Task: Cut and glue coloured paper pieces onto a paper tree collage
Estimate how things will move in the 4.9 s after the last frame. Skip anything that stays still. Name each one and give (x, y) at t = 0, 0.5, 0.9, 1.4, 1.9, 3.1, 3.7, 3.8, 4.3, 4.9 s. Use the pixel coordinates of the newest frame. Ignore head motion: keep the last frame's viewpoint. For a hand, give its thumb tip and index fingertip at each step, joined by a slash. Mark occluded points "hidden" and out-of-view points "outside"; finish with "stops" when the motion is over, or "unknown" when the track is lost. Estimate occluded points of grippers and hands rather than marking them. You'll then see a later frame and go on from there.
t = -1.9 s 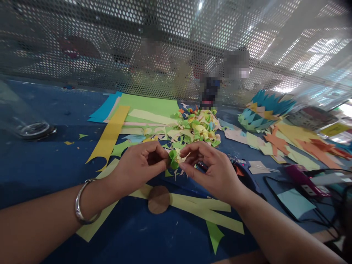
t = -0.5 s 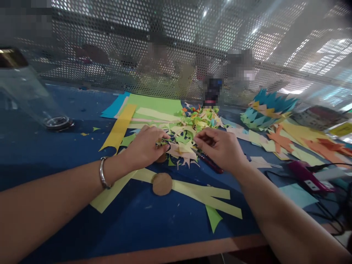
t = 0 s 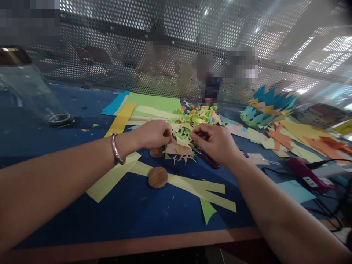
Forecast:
pale pink paper piece: (178, 149) (166, 117) (153, 112) (159, 121) (168, 127) (172, 124) (163, 120) (162, 119) (165, 120) (175, 123)
small brown cardboard disc: (156, 153) (156, 153) (156, 153) (164, 140) (170, 136) (171, 136) (164, 130) (163, 130) (167, 133) (176, 137)
dark red thread snips: (207, 158) (207, 158) (207, 158) (207, 158) (207, 158) (207, 158) (207, 158) (207, 158) (196, 148) (192, 146)
left hand: (173, 139)/(167, 142) (157, 125)/(156, 113) (156, 118)/(149, 123) (160, 128)/(156, 131) (168, 136)/(171, 140) (175, 138)/(177, 132) (168, 131)/(162, 131) (168, 131)/(162, 131) (171, 133)/(168, 133) (178, 138)/(180, 133)
right hand: (192, 137)/(193, 140) (182, 140)/(184, 143) (158, 160)/(156, 152) (164, 148)/(163, 137) (174, 143)/(171, 133) (178, 139)/(180, 126) (194, 147)/(197, 149) (197, 152)/(201, 154) (202, 151)/(200, 149) (187, 141)/(185, 137)

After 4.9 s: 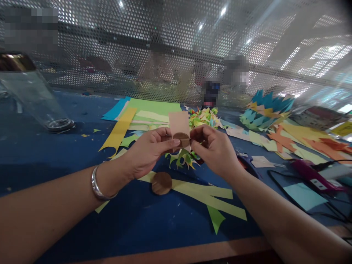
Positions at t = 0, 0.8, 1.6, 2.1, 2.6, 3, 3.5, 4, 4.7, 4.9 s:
pale pink paper piece: (179, 125) (173, 120) (174, 120) (174, 121) (175, 122) (177, 123) (178, 125) (181, 123) (183, 125) (183, 126)
small brown cardboard disc: (181, 140) (174, 134) (176, 134) (177, 136) (177, 137) stops
dark red thread snips: (196, 149) (193, 136) (190, 134) (189, 136) stops
left hand: (183, 141)/(185, 135) (179, 135)/(178, 135) (178, 134)/(178, 134) (178, 137)/(179, 135) (179, 137)/(179, 136) (177, 137)/(179, 138) (178, 138)/(179, 138) (179, 136)/(173, 125) (178, 138)/(172, 125) (177, 139)/(173, 125)
right hand: (192, 143)/(190, 139) (195, 128)/(193, 142) (190, 134)/(191, 146) (190, 134)/(197, 149) (190, 136)/(194, 150) (189, 137)/(192, 150) (188, 138)/(194, 151) (190, 136)/(193, 149) (189, 137)/(195, 151) (189, 138)/(196, 152)

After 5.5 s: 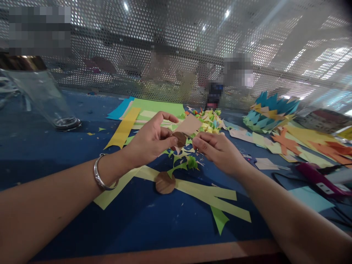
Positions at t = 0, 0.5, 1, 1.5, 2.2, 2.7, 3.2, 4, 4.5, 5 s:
pale pink paper piece: (188, 127) (184, 125) (189, 129) (186, 133) (186, 131) (191, 134) (189, 130) (179, 128) (194, 126) (192, 128)
small brown cardboard disc: (179, 139) (176, 137) (182, 142) (184, 142) (184, 143) (188, 142) (185, 140) (174, 131) (181, 139) (181, 139)
dark red thread snips: (193, 138) (194, 136) (197, 136) (197, 135) (201, 133) (202, 131) (201, 130) (190, 134) (191, 137) (191, 137)
left hand: (183, 139)/(178, 123) (180, 137)/(176, 120) (186, 141)/(181, 126) (186, 143)/(182, 125) (185, 144)/(183, 125) (191, 142)/(184, 134) (189, 138)/(186, 140) (179, 129)/(181, 129) (187, 137)/(186, 142) (186, 138)/(186, 141)
right hand: (193, 139)/(200, 153) (191, 140)/(202, 151) (186, 143)/(193, 148) (187, 142)/(190, 144) (188, 146)/(190, 140) (190, 140)/(195, 141) (190, 138)/(194, 139) (193, 133)/(192, 150) (193, 136)/(196, 152) (193, 136)/(198, 153)

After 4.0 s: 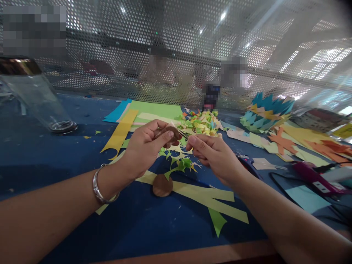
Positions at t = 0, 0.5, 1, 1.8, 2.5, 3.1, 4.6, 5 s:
pale pink paper piece: (175, 131) (190, 129) (188, 130) (187, 132) (188, 131) (186, 135) (182, 141) (184, 143)
small brown cardboard disc: (171, 134) (177, 141) (177, 141) (177, 142) (176, 141) (176, 142) (176, 144) (177, 145)
left hand: (176, 132)/(177, 132) (183, 140)/(182, 144) (182, 140)/(183, 144) (181, 142)/(182, 143) (181, 140)/(179, 146) (182, 141)/(183, 142) (182, 145)/(183, 145) (182, 145)/(183, 146)
right hand: (189, 136)/(188, 152) (189, 139)/(193, 154) (189, 139)/(195, 155) (188, 141)/(198, 157) (189, 141)/(198, 156) (189, 140)/(200, 156) (189, 143)/(201, 157) (188, 144)/(199, 157)

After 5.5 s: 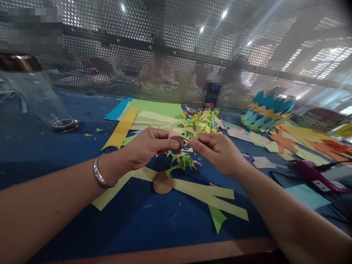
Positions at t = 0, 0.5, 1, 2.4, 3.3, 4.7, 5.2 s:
pale pink paper piece: (184, 143) (184, 147) (183, 147) (184, 149) (181, 128) (187, 132) hidden
small brown cardboard disc: (177, 143) (177, 145) (177, 145) (179, 142) (176, 133) (183, 141) (179, 141)
dark red thread snips: (188, 140) (187, 142) (187, 142) (198, 136) (191, 133) (189, 135) (190, 136)
left hand: (182, 144)/(183, 146) (182, 146)/(182, 148) (182, 148)/(182, 151) (186, 143)/(185, 146) (183, 132)/(180, 138) (186, 140)/(185, 144) (186, 140)/(187, 144)
right hand: (189, 141)/(203, 155) (188, 143)/(204, 155) (188, 144)/(206, 155) (188, 144)/(192, 147) (193, 134)/(196, 147) (192, 135)/(200, 150) (192, 138)/(200, 154)

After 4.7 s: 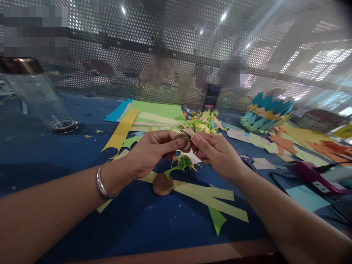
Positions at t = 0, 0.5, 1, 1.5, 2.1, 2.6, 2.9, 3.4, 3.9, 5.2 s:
pale pink paper piece: (187, 133) hidden hidden hidden hidden (178, 136) (180, 133) hidden hidden hidden
small brown cardboard disc: (183, 142) (179, 142) (178, 142) (178, 142) (177, 143) (180, 145) (181, 142) (173, 135) (179, 142) (178, 144)
left hand: (186, 141)/(185, 145) (186, 142)/(187, 145) (186, 142)/(187, 144) (185, 143)/(187, 144) (184, 143)/(183, 148) (188, 147)/(182, 149) (187, 142)/(186, 145) (180, 135)/(181, 137) (185, 144)/(186, 147) (183, 147)/(185, 151)
right hand: (192, 137)/(199, 152) (192, 139)/(200, 155) (192, 139)/(200, 156) (191, 139)/(200, 156) (190, 140)/(201, 156) (183, 150)/(187, 153) (184, 144)/(190, 149) (191, 138)/(190, 150) (189, 141)/(195, 155) (188, 142)/(201, 158)

